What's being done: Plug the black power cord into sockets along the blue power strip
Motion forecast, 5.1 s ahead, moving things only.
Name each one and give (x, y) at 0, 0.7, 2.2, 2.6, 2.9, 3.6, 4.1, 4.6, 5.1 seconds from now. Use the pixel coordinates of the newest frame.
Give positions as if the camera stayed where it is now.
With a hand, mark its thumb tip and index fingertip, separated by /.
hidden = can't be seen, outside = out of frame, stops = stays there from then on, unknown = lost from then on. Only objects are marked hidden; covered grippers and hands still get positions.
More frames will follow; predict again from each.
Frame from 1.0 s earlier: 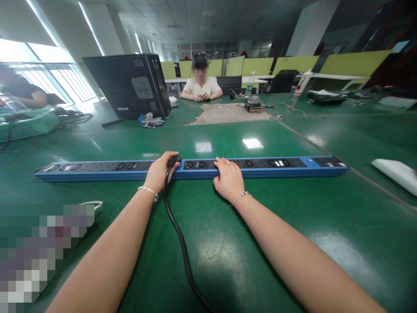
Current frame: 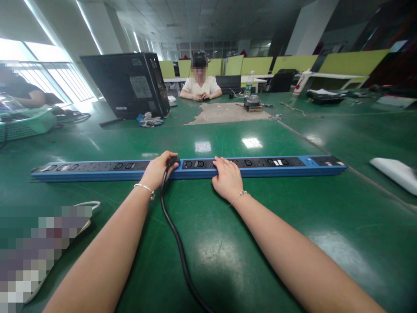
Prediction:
black power cord with plug: (175, 230) (177, 231) (143, 234) (141, 235) (142, 235) (142, 236) (144, 228) (174, 232) (171, 233)
left hand: (177, 164)/(176, 156) (180, 167)/(178, 158) (139, 163)/(136, 155) (140, 164)/(138, 157) (142, 166)/(140, 159) (142, 167)/(139, 159) (133, 158)/(126, 149) (177, 162)/(174, 153) (178, 164)/(177, 156)

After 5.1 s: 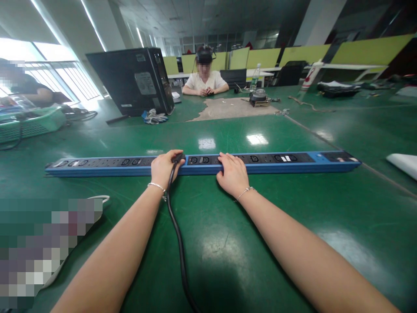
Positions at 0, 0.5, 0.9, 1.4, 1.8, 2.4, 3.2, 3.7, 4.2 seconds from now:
black power cord with plug: (177, 228) (174, 229) (174, 227) (194, 221) (216, 223) (213, 224) (218, 227) (216, 219) (218, 221)
left hand: (183, 161)/(181, 152) (183, 163)/(181, 155) (180, 160)/(178, 152) (211, 158)/(209, 149) (219, 157)/(216, 150) (217, 159)/(215, 151) (221, 162)/(220, 155) (215, 161)/(218, 156) (212, 170)/(213, 156)
right hand: (222, 171)/(217, 159) (226, 171)/(221, 159) (231, 169)/(229, 152) (231, 166)/(227, 151) (232, 166)/(230, 152) (230, 167)/(226, 154) (196, 182)/(194, 182) (225, 163)/(216, 148) (218, 166)/(210, 156)

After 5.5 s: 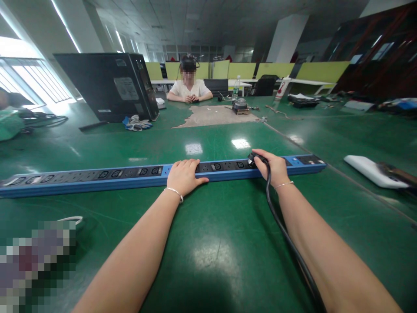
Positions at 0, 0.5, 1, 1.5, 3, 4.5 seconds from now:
black power cord with plug: (283, 229) (279, 231) (276, 230) (274, 233) (319, 230) (334, 230)
right hand: (257, 159)/(252, 152) (255, 161)/(249, 154) (253, 164)/(247, 157) (253, 167)/(247, 158) (287, 157)/(287, 150) (305, 156)/(304, 150)

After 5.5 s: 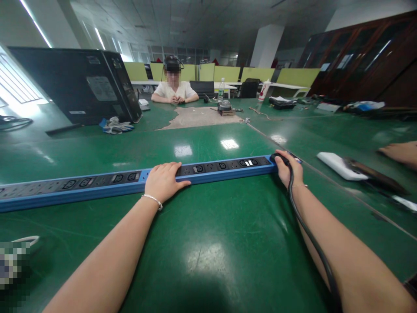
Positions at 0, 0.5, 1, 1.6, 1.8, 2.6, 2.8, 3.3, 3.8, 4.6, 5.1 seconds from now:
black power cord with plug: (304, 226) (303, 227) (296, 227) (297, 230) (292, 223) (269, 229) (263, 228) (254, 231) (261, 227) (210, 232) (197, 233)
right hand: (279, 156)/(278, 150) (272, 155)/(270, 150) (266, 158)/(264, 151) (268, 157)/(267, 151) (269, 151)/(266, 144) (236, 158)/(235, 154) (236, 160)/(235, 155) (234, 164)/(231, 156) (235, 157)/(233, 150) (182, 161)/(183, 156) (184, 160)/(186, 160)

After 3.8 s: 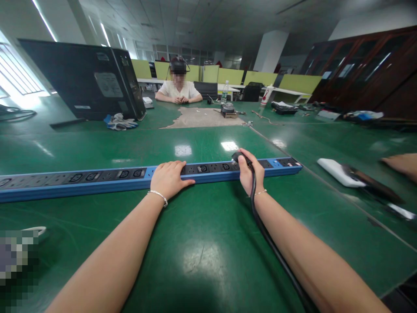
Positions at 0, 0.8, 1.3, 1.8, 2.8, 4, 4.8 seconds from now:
black power cord with plug: (262, 228) (213, 231) (199, 231) (194, 234) stops
left hand: (194, 181)/(187, 164) (189, 176)/(186, 166) (188, 175)/(187, 166) (187, 175)/(186, 166) (189, 175)/(187, 167) (191, 176)/(189, 156) (188, 173)/(199, 164)
right hand: (239, 159)/(237, 152) (187, 160)/(188, 156) (189, 160)/(190, 159) (187, 162)/(190, 158) (187, 164)/(188, 157) (196, 170)/(187, 163) (197, 179)/(195, 165)

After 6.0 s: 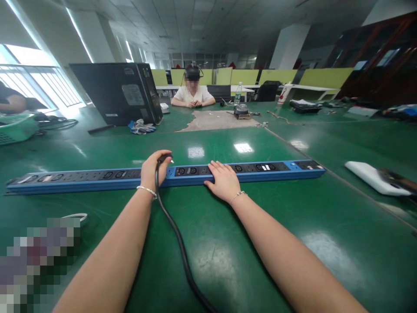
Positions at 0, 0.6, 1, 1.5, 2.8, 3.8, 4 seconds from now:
black power cord with plug: (176, 230) (169, 235) (167, 241) (170, 240) (133, 245) (135, 238) (147, 240)
left hand: (171, 159)/(172, 154) (171, 170)/(176, 164) (174, 175)/(176, 168) (170, 172)/(175, 168) (132, 173)/(131, 166) (122, 166)/(116, 160) (150, 166)/(146, 158)

